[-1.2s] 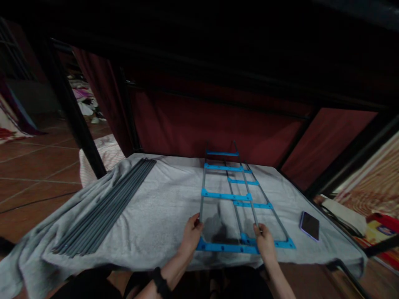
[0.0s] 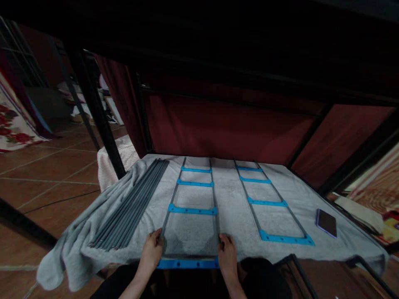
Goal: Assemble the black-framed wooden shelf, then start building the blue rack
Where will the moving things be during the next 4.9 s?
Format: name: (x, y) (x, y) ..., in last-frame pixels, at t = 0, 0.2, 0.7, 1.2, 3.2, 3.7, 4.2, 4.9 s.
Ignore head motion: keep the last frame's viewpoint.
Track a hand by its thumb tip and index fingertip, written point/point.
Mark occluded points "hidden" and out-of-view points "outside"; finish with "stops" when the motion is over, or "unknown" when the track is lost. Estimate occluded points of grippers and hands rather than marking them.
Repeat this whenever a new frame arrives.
left hand: (161, 237)/(164, 231) (162, 235)/(165, 229) (161, 236)/(164, 227) (153, 225)/(160, 212) unknown
right hand: (223, 243)/(219, 235) (222, 241)/(220, 232) (221, 242)/(218, 231) (225, 234)/(223, 228) unknown

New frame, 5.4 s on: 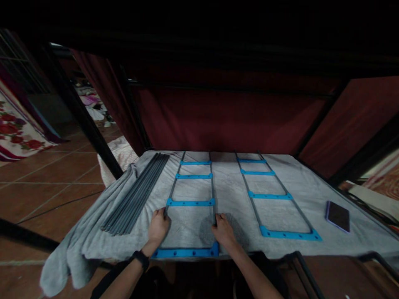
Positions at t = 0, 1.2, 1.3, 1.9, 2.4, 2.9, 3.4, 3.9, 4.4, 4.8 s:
gray metal rod: hidden hidden hidden hidden hidden hidden hidden (146, 191) (150, 192) (171, 181)
left hand: (165, 217)/(165, 209) (165, 213)/(168, 201) (165, 212)/(168, 201) (164, 212)/(168, 202) (164, 212)/(168, 202) (167, 209)/(168, 201) (168, 206)/(169, 200) (140, 211)/(143, 212) (143, 210)/(142, 207) (162, 207)/(161, 207)
right hand: (215, 226)/(214, 219) (206, 166)/(210, 164) (206, 167)/(210, 164) (205, 166)/(210, 164) (204, 167)/(210, 164) (205, 171)/(210, 167) (210, 187)/(214, 181) (235, 213)/(235, 204) (227, 212)/(223, 205) (221, 209)/(217, 205)

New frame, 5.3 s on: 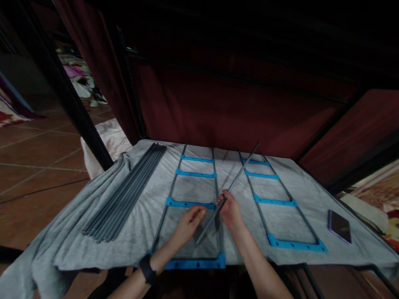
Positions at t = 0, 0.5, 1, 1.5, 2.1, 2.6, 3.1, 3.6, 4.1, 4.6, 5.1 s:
gray metal rod: (228, 192) (268, 123) (255, 115) (246, 109) (234, 114) (227, 118) (234, 105) (226, 113) (225, 116) stops
gray metal rod: hidden hidden hidden hidden hidden hidden hidden (139, 185) (137, 183) (136, 186) (163, 152)
left hand: (203, 212)/(206, 212) (170, 191)/(167, 186) (170, 193)/(164, 188) (172, 195)/(170, 190) (171, 196)/(171, 192) (171, 197)/(171, 192) (172, 196)/(172, 191) (141, 196)/(144, 196) (134, 192)/(136, 193) (134, 192)/(138, 192) (170, 180)/(172, 179)
right hand: (225, 191)/(226, 193) (234, 147)/(234, 156) (224, 150)/(226, 157) (218, 150)/(220, 159) (215, 151)/(218, 159) (213, 153)/(217, 159) (214, 151)/(218, 158) (213, 164)/(215, 160) (230, 197)/(230, 195) (230, 201)/(228, 197) (218, 201)/(215, 199)

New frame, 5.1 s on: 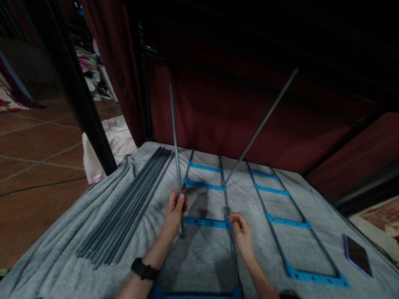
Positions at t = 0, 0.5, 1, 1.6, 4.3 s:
gray metal rod: (177, 162) (275, 152) (328, 234) (320, 183) (261, 117)
left hand: (185, 195)/(185, 193) (216, 234)/(221, 228) (230, 249)/(232, 230) (202, 210)/(206, 206) (197, 218)/(203, 219)
right hand: (233, 221)/(229, 218) (215, 244)/(216, 226) (242, 236)/(237, 228) (272, 191)/(272, 203) (228, 150)/(229, 157)

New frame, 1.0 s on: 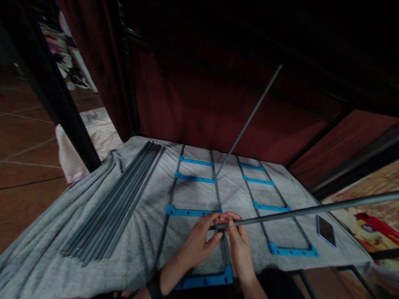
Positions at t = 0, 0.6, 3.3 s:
gray metal rod: (302, 213) (299, 171) (249, 112)
left hand: (220, 234)/(223, 218) (194, 202)/(197, 198) (189, 210)/(195, 211)
right hand: (231, 222)/(227, 216) (258, 181)/(259, 191) (219, 145)/(219, 151)

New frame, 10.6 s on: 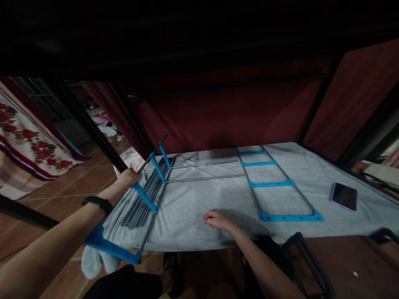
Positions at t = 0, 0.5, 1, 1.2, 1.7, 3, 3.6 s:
right hand: (208, 224)/(203, 221) (208, 225)/(203, 223) (208, 226)/(203, 224) (205, 227)/(200, 224) (208, 229)/(209, 217) (248, 210)/(242, 206) (297, 194)/(298, 191)

